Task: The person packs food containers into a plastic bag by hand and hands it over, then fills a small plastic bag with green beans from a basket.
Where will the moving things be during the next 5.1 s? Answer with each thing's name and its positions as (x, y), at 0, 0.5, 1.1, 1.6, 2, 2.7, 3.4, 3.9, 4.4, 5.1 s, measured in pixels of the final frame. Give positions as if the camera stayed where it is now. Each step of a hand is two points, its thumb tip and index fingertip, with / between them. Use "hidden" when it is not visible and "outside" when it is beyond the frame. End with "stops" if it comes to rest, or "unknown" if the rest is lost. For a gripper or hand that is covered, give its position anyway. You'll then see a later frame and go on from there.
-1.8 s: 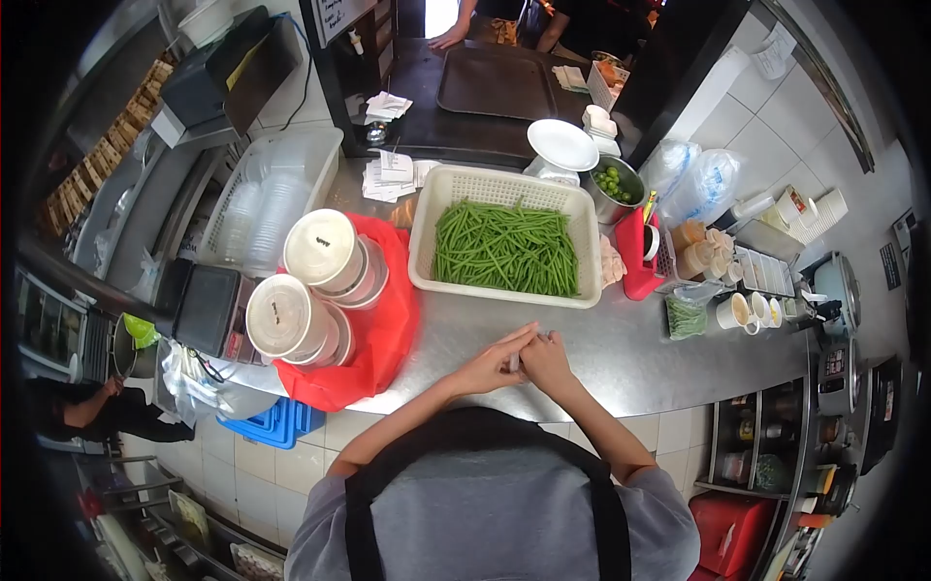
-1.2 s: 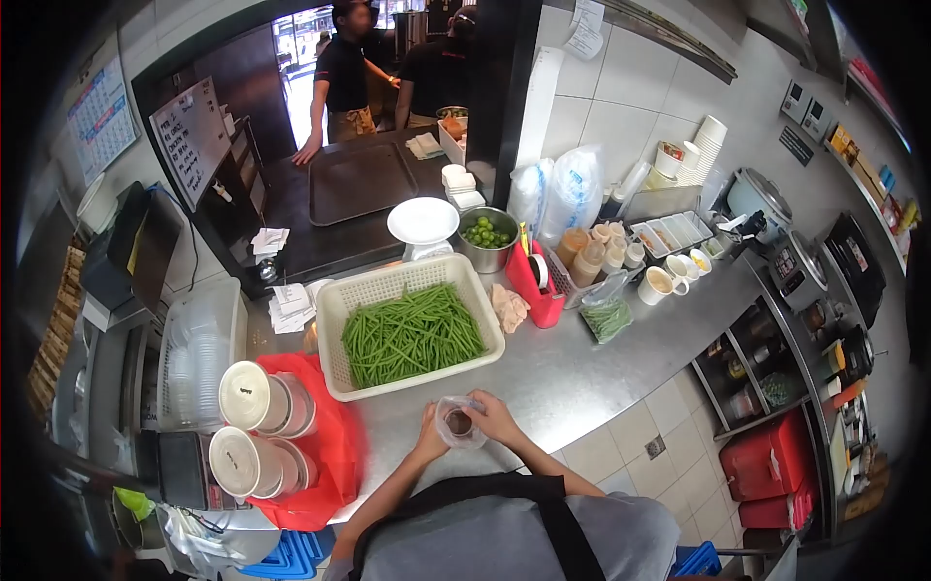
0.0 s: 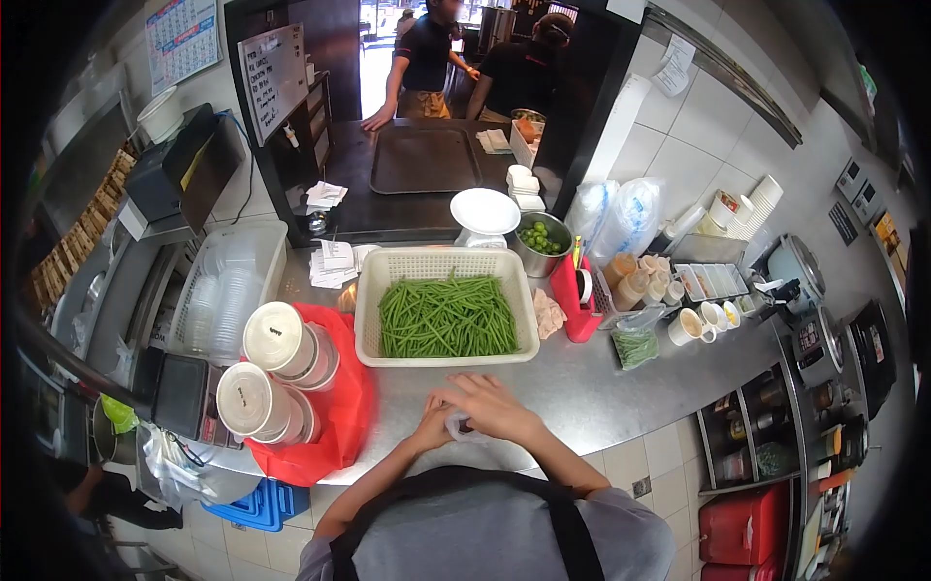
small sauce cup in clear plastic bag: (461, 426) (466, 418) (455, 419) (465, 418) (459, 411) (465, 414) (462, 394) (457, 414) (435, 403) (455, 419)
left hand: (466, 436)/(468, 409) (470, 441)/(469, 416) (471, 441)/(469, 412) (471, 435)/(470, 412) (475, 432)/(478, 407) (476, 418)/(474, 403) (467, 415)/(463, 396) (458, 416)/(451, 406) (435, 401)/(432, 397) (468, 428)/(465, 424)
right hand: (463, 405)/(451, 394) (467, 388)/(472, 385) (465, 421)/(460, 410) (494, 400)/(491, 389) (459, 427)/(450, 398) (472, 395)/(471, 415) (455, 405)/(448, 391) (462, 405)/(458, 394) (471, 416)/(477, 430) (456, 392)/(473, 402)

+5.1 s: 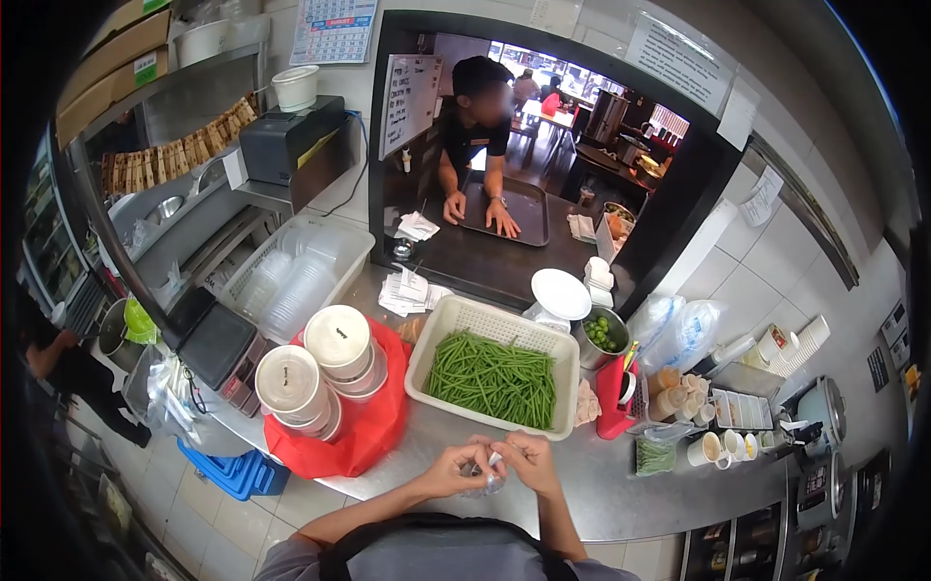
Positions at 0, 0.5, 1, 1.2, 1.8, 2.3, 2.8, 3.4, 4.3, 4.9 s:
small sauce cup in clear plastic bag: (484, 471) (467, 463) (465, 447) (465, 453) (456, 464) (449, 469) (454, 476) (462, 488) (430, 434) (356, 412)
left hand: (493, 481)/(491, 477) (468, 456)/(469, 452) (461, 443)/(463, 440) (459, 446)/(458, 444) (457, 447)/(461, 450) (456, 469)/(456, 465) (480, 485)/(485, 479) (459, 481)/(462, 484) (378, 455)/(375, 436) (390, 467)/(391, 452)
right hand: (495, 447)/(506, 461) (498, 443)/(494, 456) (463, 451)/(477, 447) (463, 451)/(476, 447) (470, 456)/(473, 446) (461, 472)/(460, 456) (477, 487)/(479, 480) (462, 505)/(450, 457) (417, 450)/(425, 417) (359, 425)/(366, 395)

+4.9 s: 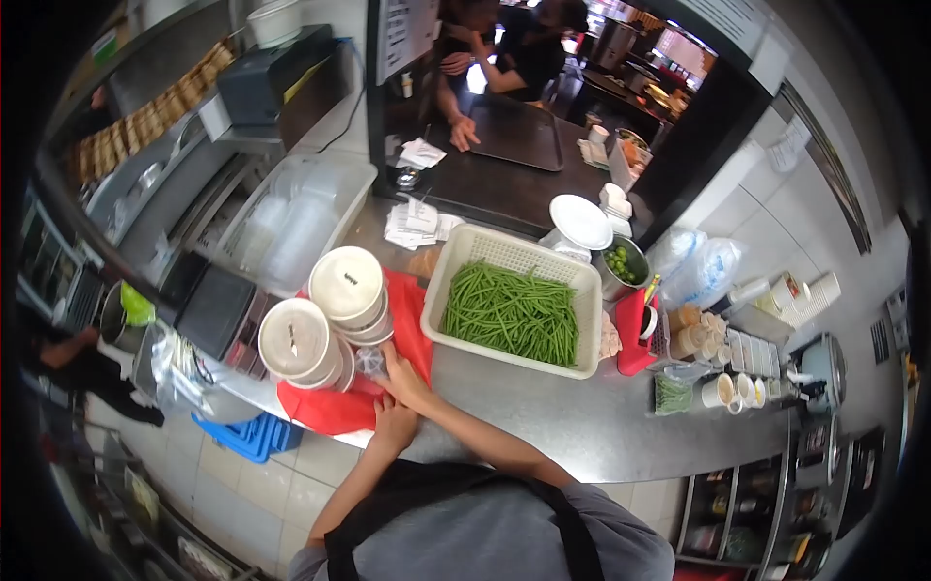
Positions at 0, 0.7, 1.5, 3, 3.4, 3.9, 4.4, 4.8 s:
red carrier bag: (364, 378) (365, 369) (358, 375) (358, 375) (358, 375) (358, 375) (357, 379) (349, 359)
white paper receipt: (787, 151) (787, 151) (784, 142) (399, 362) (387, 349) (383, 339) stops
left hand: (411, 416)/(410, 399) (433, 432)/(427, 402) (663, 438)/(671, 427) (338, 294)/(335, 278) (350, 312)/(348, 292) (246, 343)/(215, 316) (288, 398)/(285, 392) (259, 396)/(251, 401)
right hand: (375, 375)/(381, 342) (549, 296)/(538, 282) (790, 140)/(782, 136) (404, 356)/(390, 336) (389, 344)/(377, 325) (434, 243)/(438, 224) (409, 285)/(408, 276) (393, 234)/(397, 248)

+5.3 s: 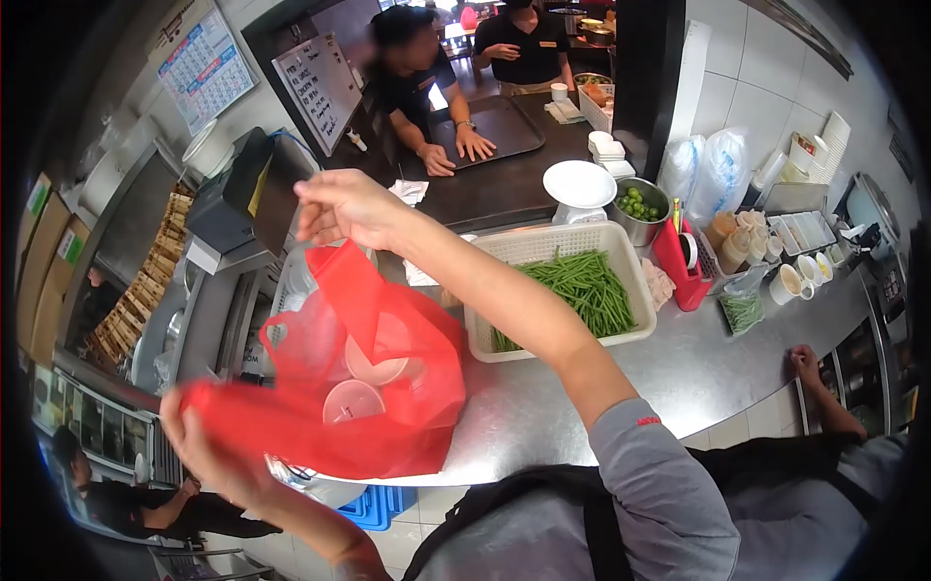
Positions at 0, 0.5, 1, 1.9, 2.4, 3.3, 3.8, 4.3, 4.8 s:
red carrier bag: (371, 385) (361, 401) (358, 387) (347, 377) (353, 346) (469, 131) (469, 133) (425, 21) (425, 21)
white basket of green beans: (559, 292) (559, 292) (559, 292) (559, 292) (559, 292) (559, 292) (559, 292) (558, 298) (514, 361)
left hand: (192, 414)/(175, 380) (260, 375)/(193, 331) (256, 348)/(184, 314) (334, 282)/(339, 243) (246, 443)/(226, 421) (259, 437)/(263, 435) (356, 378)/(349, 365) (480, 314)/(475, 302) (425, 397)/(418, 384)
right hand: (299, 193)/(303, 204) (340, 251)/(339, 251) (413, 306)/(367, 243) (335, 391)/(318, 352) (297, 296)/(292, 290) (455, 27)/(470, 21) (457, 68)/(478, 60) (634, 165)/(627, 163) (673, 166)/(670, 137)

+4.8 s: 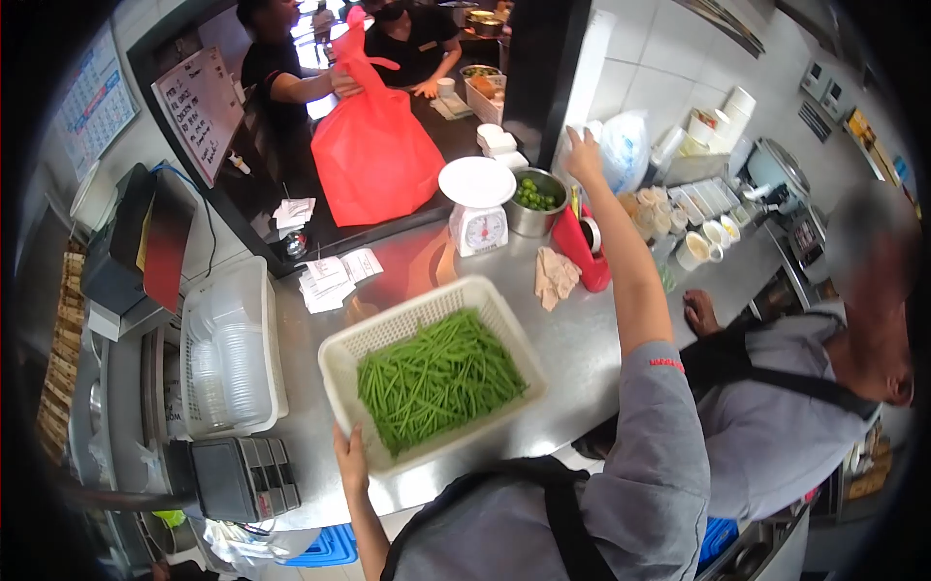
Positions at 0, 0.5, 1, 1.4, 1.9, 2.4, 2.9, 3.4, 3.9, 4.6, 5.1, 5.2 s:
white basket of green beans: (432, 375) (421, 402) stops
white kitchen scale: (477, 205) (477, 205) (477, 205) (477, 205) (477, 205) (474, 204) (430, 229) (444, 257) stops
small clear plastic bag: hidden (589, 141) (593, 117) (412, 178) (339, 380) (344, 378) (348, 385) (349, 399) (382, 431) (416, 480) (396, 482) (407, 472)
left hand: (354, 431)/(343, 417) (415, 343)/(380, 308) (474, 333)/(465, 306) (463, 358)/(453, 307) (352, 429)/(346, 416) (358, 428)/(355, 414) (362, 426)/(360, 415) (356, 445)/(350, 428) (362, 443)/(351, 420) (416, 499)/(393, 459) (369, 470)/(369, 472) (365, 471)/(371, 474)
right hand: (571, 154)/(567, 126) (582, 133)/(579, 130) (598, 82)/(600, 83) (419, 147)/(413, 148) (485, 249)/(505, 226) (451, 221)/(488, 187) (415, 252)/(438, 214) (425, 294)/(446, 253) (422, 354)/(425, 300) (403, 456)/(375, 422) (412, 449)/(405, 452) (401, 421)/(394, 424)

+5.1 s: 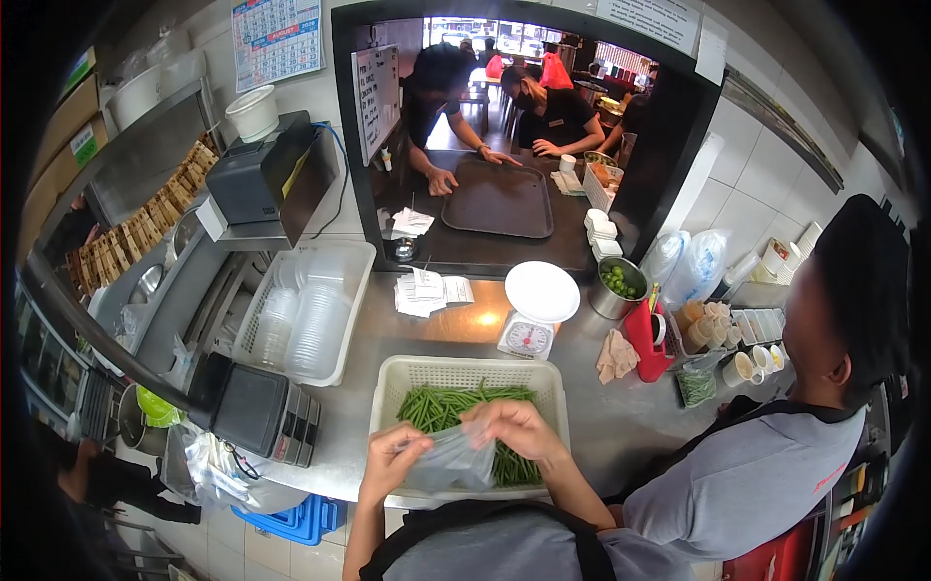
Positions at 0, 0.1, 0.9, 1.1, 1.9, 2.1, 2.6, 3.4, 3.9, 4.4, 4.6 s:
small clear plastic bag: (452, 458) (466, 452) (461, 486) (460, 493) (436, 343) (435, 344) (435, 339) (417, 345) (404, 366) (390, 380) (415, 368)
handful of green beans: hidden hidden hidden hidden hidden hidden (483, 395) (482, 401) (474, 405) (505, 396) (493, 392)
left hand: (429, 442)/(427, 444) (432, 438)/(432, 444) (403, 492)/(435, 481) (391, 518)/(454, 489) (425, 382)/(414, 360) (424, 385)/(412, 359) (411, 374)/(409, 355) (442, 394)/(418, 368) (434, 416)/(402, 384) (425, 424)/(400, 396) (471, 409)/(448, 388)
right hand: (486, 430)/(478, 431) (482, 408)/(474, 408) (501, 462)/(472, 465) (482, 454)/(456, 454) (475, 427)/(499, 387) (475, 418)/(491, 379) (483, 414)/(499, 380) (488, 422)/(499, 403) (481, 426)/(485, 403) (509, 410)/(516, 392) (494, 416)/(499, 395)

